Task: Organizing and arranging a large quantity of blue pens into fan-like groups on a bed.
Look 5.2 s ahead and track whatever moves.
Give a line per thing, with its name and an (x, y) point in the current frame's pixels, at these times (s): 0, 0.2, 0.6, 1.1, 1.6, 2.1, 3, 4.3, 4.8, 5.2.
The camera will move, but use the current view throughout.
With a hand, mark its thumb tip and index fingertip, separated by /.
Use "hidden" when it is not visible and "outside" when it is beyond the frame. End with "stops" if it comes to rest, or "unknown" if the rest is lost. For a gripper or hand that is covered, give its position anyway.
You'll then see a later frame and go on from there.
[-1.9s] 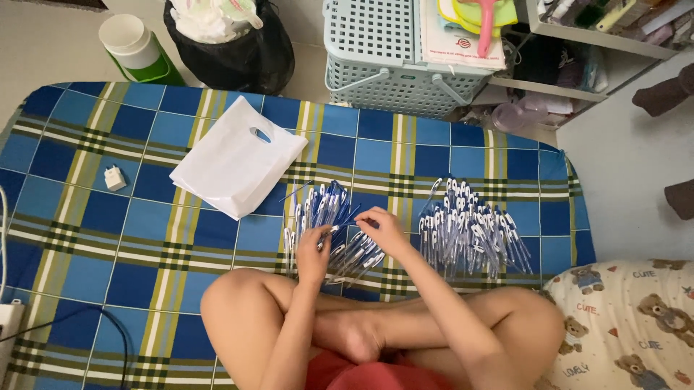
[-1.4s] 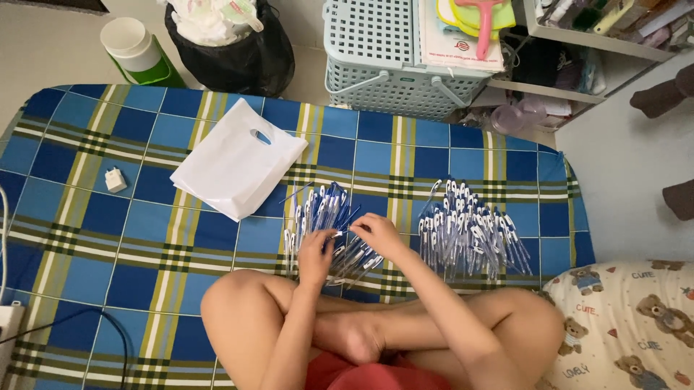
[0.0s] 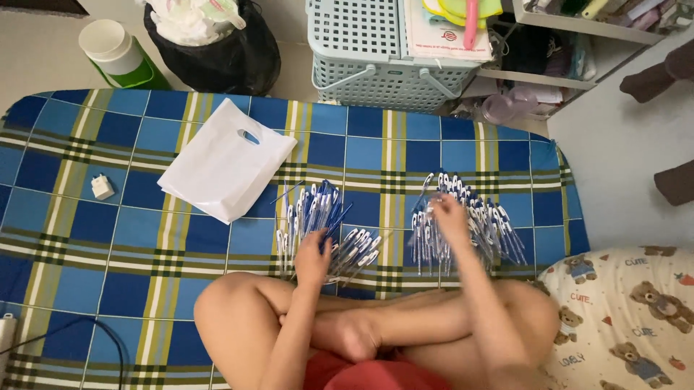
blue and white pen: (433, 210) (470, 209) hidden hidden hidden hidden hidden hidden hidden hidden
blue and white pen: hidden hidden hidden (308, 235) (298, 237) (317, 238) (322, 239) (332, 240) (338, 241) (342, 244)
left hand: (331, 238)/(327, 230) (321, 242)/(318, 237) (320, 252)/(313, 246) (312, 239)/(311, 234) (303, 232)/(300, 223) (323, 239)/(322, 228) (329, 241)/(331, 231) (333, 240)/(336, 233) (339, 241)/(341, 236) (345, 243)/(347, 234)
right hand: (427, 203)/(431, 199) (453, 205)/(463, 203) (386, 226)/(382, 217) (339, 233)/(335, 231) (367, 214)/(365, 211) (364, 218)/(361, 216) (346, 223)/(347, 228) (344, 233)/(341, 227) (344, 236)/(345, 226) (346, 240)/(347, 232)

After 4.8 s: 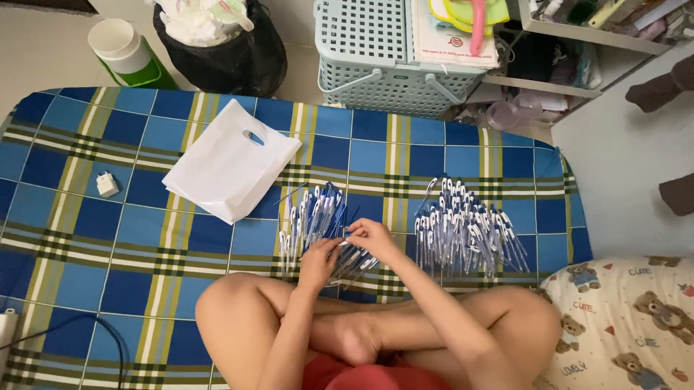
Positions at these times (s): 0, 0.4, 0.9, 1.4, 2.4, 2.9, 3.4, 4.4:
blue and white pen: (340, 244) (344, 247) (485, 213) hidden hidden hidden hidden hidden
blue and white pen: hidden hidden hidden hidden (311, 235) (304, 228) (324, 237) (329, 240)
left hand: (341, 244)/(344, 239) (348, 246)/(350, 237) (331, 250)/(329, 247) (336, 255)/(330, 252) (304, 233)/(290, 230) (309, 231)/(304, 223) (327, 240)/(325, 231) (330, 243)/(331, 233)
right hand: (347, 239)/(347, 229) (348, 244)/(349, 236) (475, 196)/(487, 209) (377, 228)/(375, 225) (338, 216)/(342, 217) (337, 212)/(342, 218) (352, 215)/(358, 229) (347, 204)/(349, 207)

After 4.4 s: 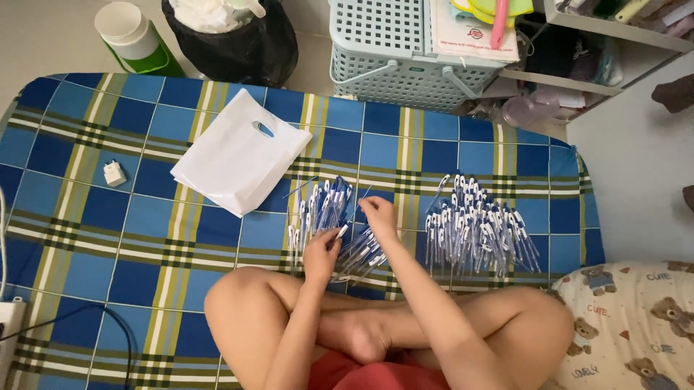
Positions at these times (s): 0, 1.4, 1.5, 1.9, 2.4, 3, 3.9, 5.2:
blue and white pen: (338, 235) (340, 234) (340, 234) (339, 232) (345, 233) (347, 233) (475, 211) hidden
thin blue pen refill: (361, 202) (352, 214) (352, 215) (350, 217) hidden hidden hidden hidden
right hand: (358, 200)/(359, 203) (358, 204)/(356, 203) (356, 205)/(355, 206) (354, 212)/(353, 211) (357, 211)/(359, 215) (351, 217)/(351, 220) (460, 202)/(476, 192) (373, 227)/(365, 222)

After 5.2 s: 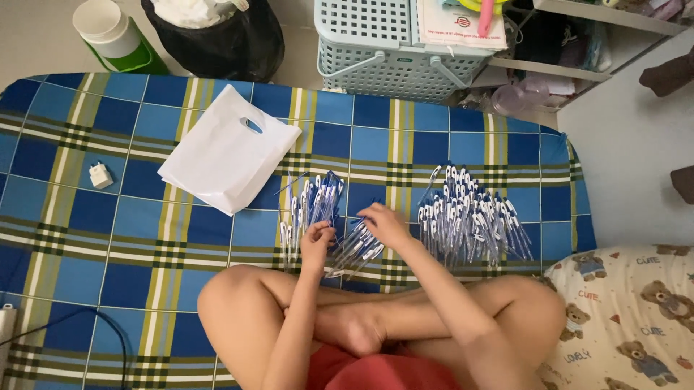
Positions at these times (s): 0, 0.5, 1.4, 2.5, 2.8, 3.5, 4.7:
blue and white pen: (323, 232) (331, 238) (341, 237) (348, 230) (349, 230) (351, 233) (368, 241)
left hand: (333, 226)/(330, 222) (338, 235)/(337, 230) (344, 237)/(346, 235) (345, 239)/(346, 233) (345, 239)/(345, 233) (345, 236)/(348, 232) (364, 254)/(366, 247)
right hand: (365, 220)/(358, 215) (357, 231)/(359, 229) (396, 211)/(391, 210) (384, 195)/(379, 185) (376, 210)/(375, 208) (382, 215)/(378, 215) (372, 232)/(375, 225)

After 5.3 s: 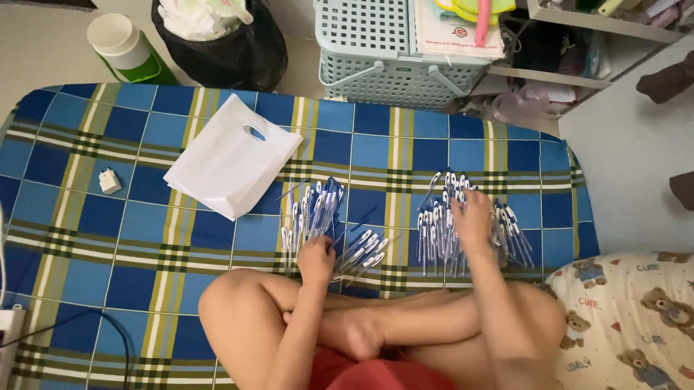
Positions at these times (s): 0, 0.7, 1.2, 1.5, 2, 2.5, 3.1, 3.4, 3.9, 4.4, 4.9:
blue and white pen: hidden (340, 226) (303, 232) (320, 230) (331, 227) (336, 228) (334, 225) (336, 225) (346, 230) (354, 234) (357, 235)
left hand: (331, 246)/(331, 243) (338, 242)/(338, 234) (309, 231)/(308, 225) (319, 235)/(320, 230) (323, 236)/(325, 230) (330, 236)/(333, 231) (326, 232)/(330, 228) (327, 233)/(330, 228) (334, 234)/(340, 230) (339, 239)/(345, 235) (341, 240)/(347, 236)
right hand: (452, 198)/(462, 188) (371, 224)/(367, 219) (342, 233)/(343, 234) (353, 223)/(352, 222) (373, 199)/(372, 203) (368, 202)/(370, 206) (368, 228)/(364, 227) (366, 219)/(365, 214) (373, 219)/(369, 221) (369, 221)/(368, 224) (367, 231)/(367, 222)

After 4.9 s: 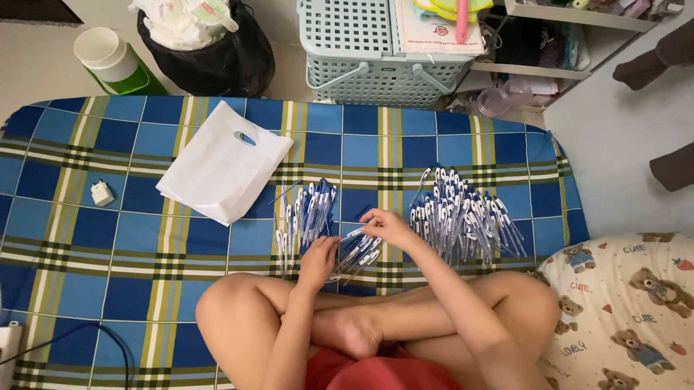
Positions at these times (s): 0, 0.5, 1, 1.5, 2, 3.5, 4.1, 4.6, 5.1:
blue and white pen: (350, 235) (353, 239) (459, 204) hidden hidden hidden hidden hidden hidden
blue and white pen: hidden hidden hidden hidden (310, 234) (336, 228) stops
thin blue pen refill: hidden hidden hidden hidden (331, 228) (360, 200) hidden hidden hidden
left hand: (335, 241)/(341, 236) (343, 244)/(348, 240) (318, 242)/(318, 240) (319, 253)/(318, 246) (323, 240)/(319, 238) (332, 238)/(334, 231) stops
right hand: (361, 230)/(360, 222) (362, 233)/(361, 227) (438, 196)/(452, 195) (369, 222)/(369, 218) (327, 228)/(332, 228) (355, 205)/(359, 200) (364, 208)/(359, 200) (363, 221)/(363, 218) (361, 214)/(359, 210)

